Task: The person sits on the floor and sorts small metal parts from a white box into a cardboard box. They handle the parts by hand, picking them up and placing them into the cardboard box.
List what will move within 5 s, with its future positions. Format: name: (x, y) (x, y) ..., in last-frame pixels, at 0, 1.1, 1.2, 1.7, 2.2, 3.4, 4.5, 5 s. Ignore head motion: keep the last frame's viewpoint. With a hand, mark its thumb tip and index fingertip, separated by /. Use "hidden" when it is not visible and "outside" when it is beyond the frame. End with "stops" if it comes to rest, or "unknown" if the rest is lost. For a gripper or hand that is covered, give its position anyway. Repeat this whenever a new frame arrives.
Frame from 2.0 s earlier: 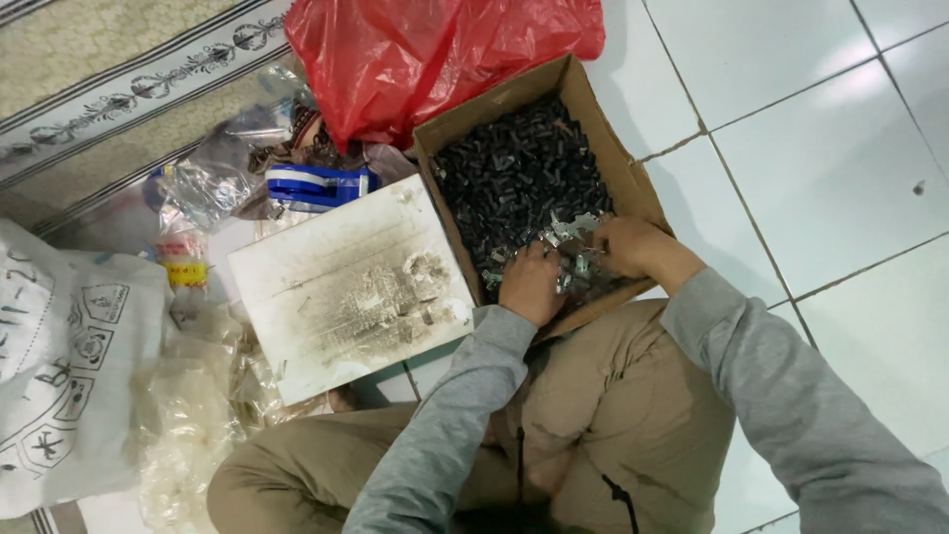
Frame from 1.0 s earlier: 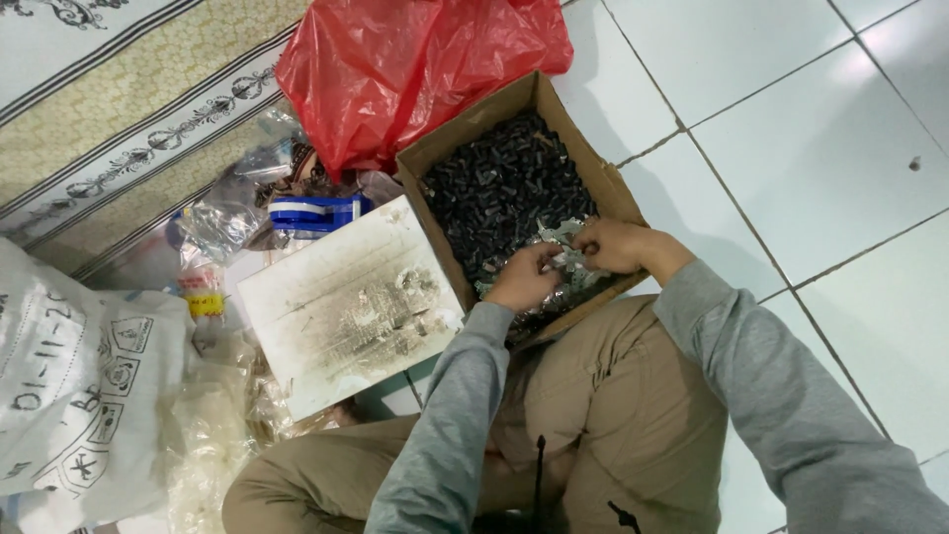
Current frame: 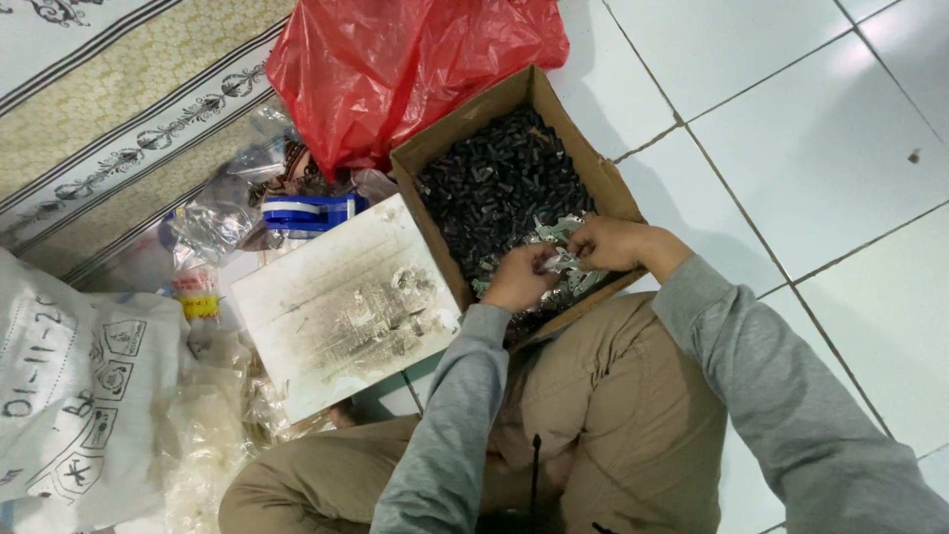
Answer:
bunch of flat silver metal plates: (562, 260) (563, 269) (564, 265) (457, 256) (334, 306) (341, 315) stops
left hand: (557, 274)/(558, 257) (576, 303)/(557, 270) (579, 276)/(556, 251) (461, 264)/(456, 251) (336, 325)/(316, 304) (531, 256)/(534, 245) (546, 238)/(552, 224) (545, 234)/(553, 225)
right hand: (578, 267)/(571, 256) (585, 269)/(579, 258) (586, 267)/(577, 256) (469, 262)/(468, 256) (349, 310)/(335, 278) (591, 229)/(582, 209) (581, 225)/(574, 220) (569, 239)/(566, 226)

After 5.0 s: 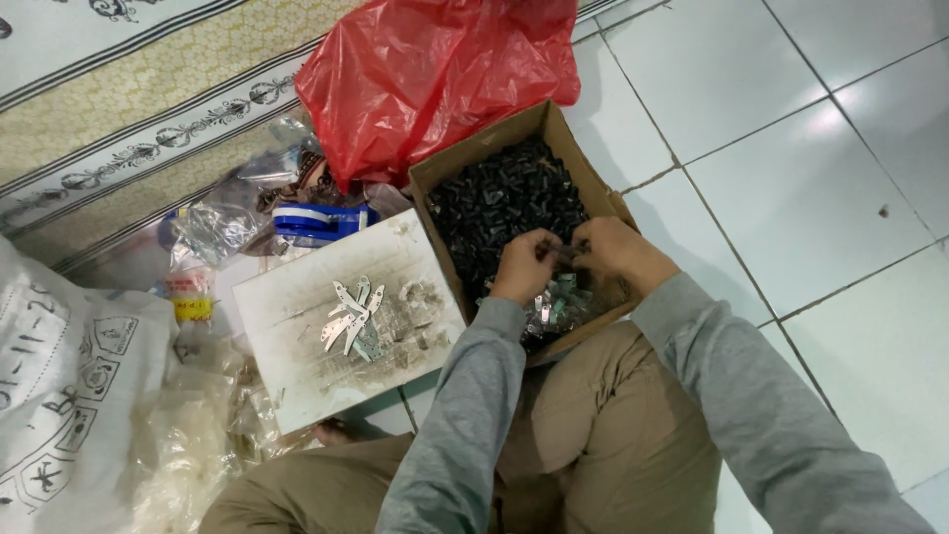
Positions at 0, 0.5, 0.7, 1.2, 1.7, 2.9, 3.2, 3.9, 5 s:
bunch of flat silver metal plates: (353, 317) (353, 317) (353, 317) (353, 317) (353, 317) (337, 335) stops
left hand: (553, 253)/(560, 245) (555, 259)/(562, 252) (563, 256)/(569, 252) (561, 255)/(565, 253) (559, 254)/(555, 253) (352, 355)/(325, 329) (346, 349)/(324, 328) (407, 325)/(406, 311) (312, 327)/(323, 293)
right hand: (574, 260)/(571, 248) (591, 227)/(594, 223) (590, 229)/(594, 228) (589, 237)/(592, 231) (568, 223)/(577, 215) (368, 339)/(364, 309) (498, 252)/(499, 235) (540, 270)/(553, 259) (389, 314)/(387, 305)

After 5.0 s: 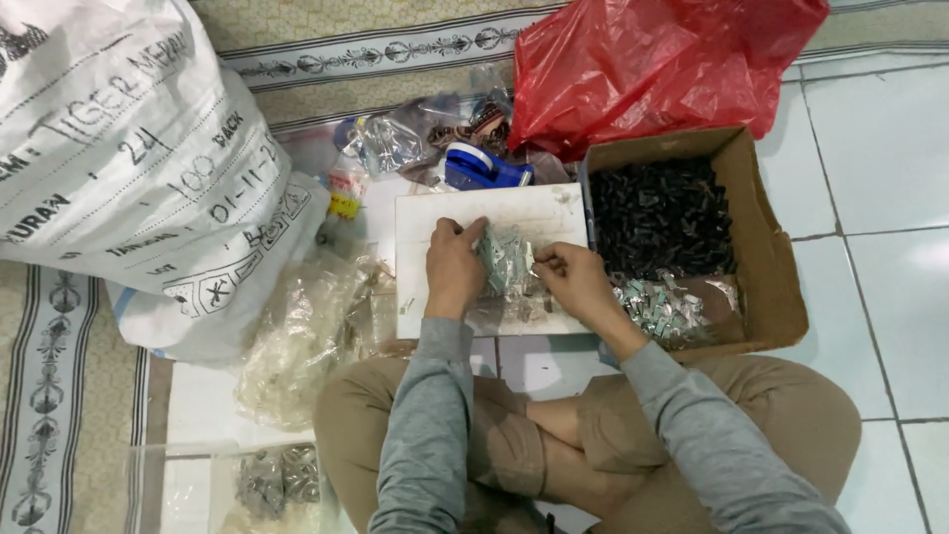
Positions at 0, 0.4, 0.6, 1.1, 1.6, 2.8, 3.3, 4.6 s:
left hand: (464, 252)/(481, 227) (457, 240)/(470, 220) (468, 231)/(480, 209) (552, 269)/(565, 255) (487, 229)/(497, 213) (458, 245)/(457, 231) (464, 264)/(466, 239) (511, 297)/(465, 266)
right hand: (537, 265)/(535, 257) (572, 247)/(563, 236) (706, 235)/(702, 229) (732, 275)/(732, 288) (725, 276)/(727, 285) (723, 277)/(732, 276) (537, 240)/(536, 228) (638, 312)/(630, 288)

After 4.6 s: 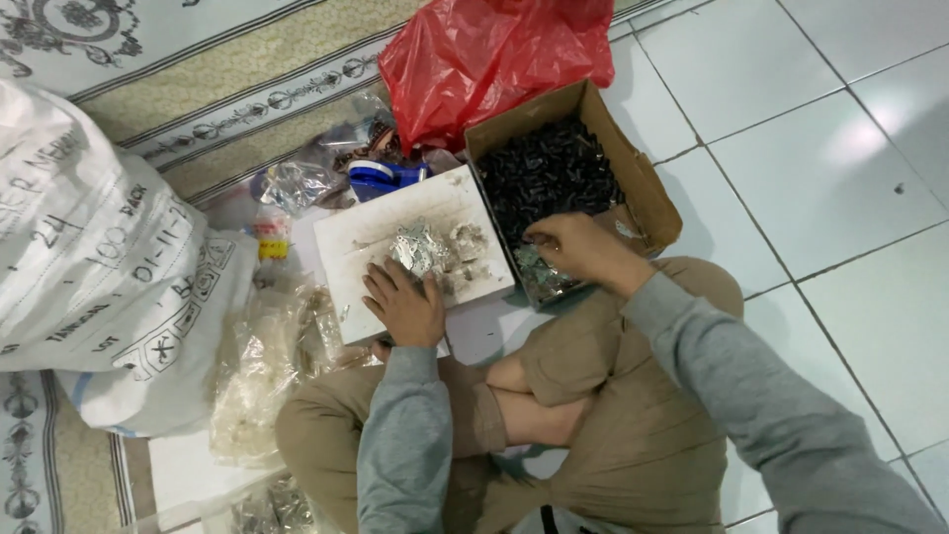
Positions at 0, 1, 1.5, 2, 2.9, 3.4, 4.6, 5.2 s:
left hand: (433, 275)/(387, 261) (428, 228)/(418, 219) (426, 230)/(418, 219) (419, 230)/(411, 220) (412, 229)/(404, 218) (412, 228)/(405, 219) (406, 230)/(402, 222) (404, 231)/(394, 222)
right hand: (537, 252)/(527, 234) (622, 240)/(631, 235) (615, 228)/(625, 234) (641, 203)/(643, 212) (605, 233)/(625, 217) (601, 231)/(616, 216) (613, 234)/(623, 202) (616, 233)/(630, 229)

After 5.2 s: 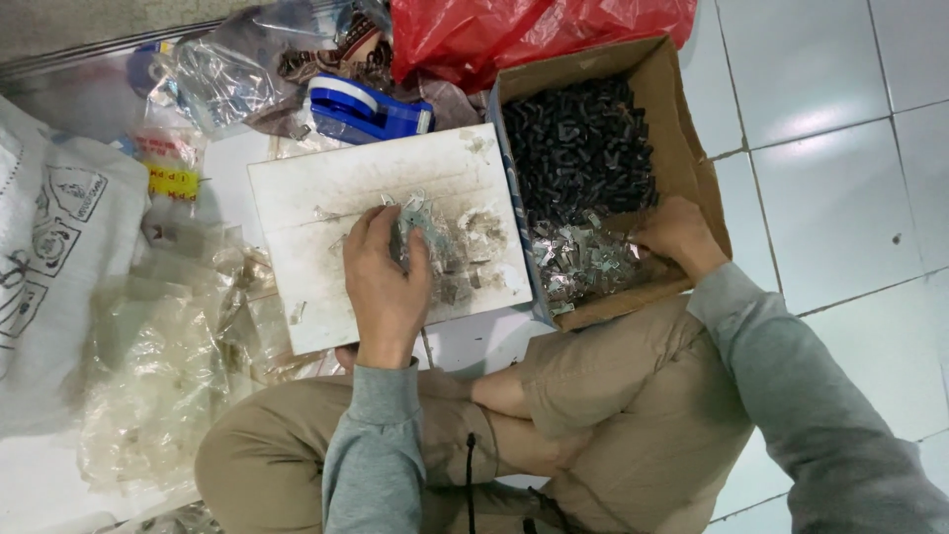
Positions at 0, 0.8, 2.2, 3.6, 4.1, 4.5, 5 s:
left hand: (414, 231)/(396, 210) (603, 278)/(603, 258) (600, 241)/(596, 246) (576, 219)/(576, 208) (380, 245)/(367, 208) (416, 253)/(379, 218) (191, 374)/(154, 360)
right hand: (636, 237)/(651, 235) (619, 227)/(626, 237) (634, 236)/(622, 224) (574, 237)/(564, 230) (431, 218)/(426, 195) (424, 285)/(412, 239) (434, 337)/(460, 277)

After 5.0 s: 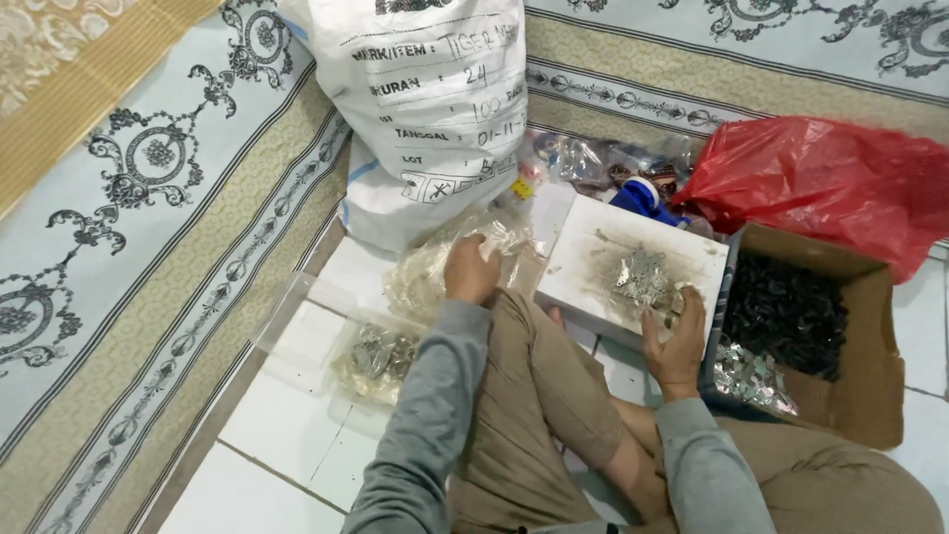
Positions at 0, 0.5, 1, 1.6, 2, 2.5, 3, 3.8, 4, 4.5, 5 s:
small clear plastic bag: hidden (455, 256) (526, 233) (631, 329) (616, 360) (586, 348) (601, 349) (620, 279) (619, 231) (587, 221) (600, 238)
left hand: (499, 252)/(483, 238) (445, 275)/(435, 271) (505, 233)/(501, 232) (637, 318)/(584, 269) (595, 364)/(599, 350) (590, 386)/(593, 388) (608, 381)/(602, 365) (609, 274)/(621, 270) (610, 255)/(610, 260) (592, 258)/(587, 262) (594, 257)/(597, 248)
right hand: (643, 312)/(684, 286) (642, 323)/(677, 301) (622, 345)/(650, 317) (641, 377)/(637, 361) (627, 371)/(641, 350) (611, 404)/(609, 391) (610, 387)/(619, 353) (635, 291)/(635, 279) (652, 275)/(657, 251) (616, 259)/(661, 266) (641, 272)/(660, 269)

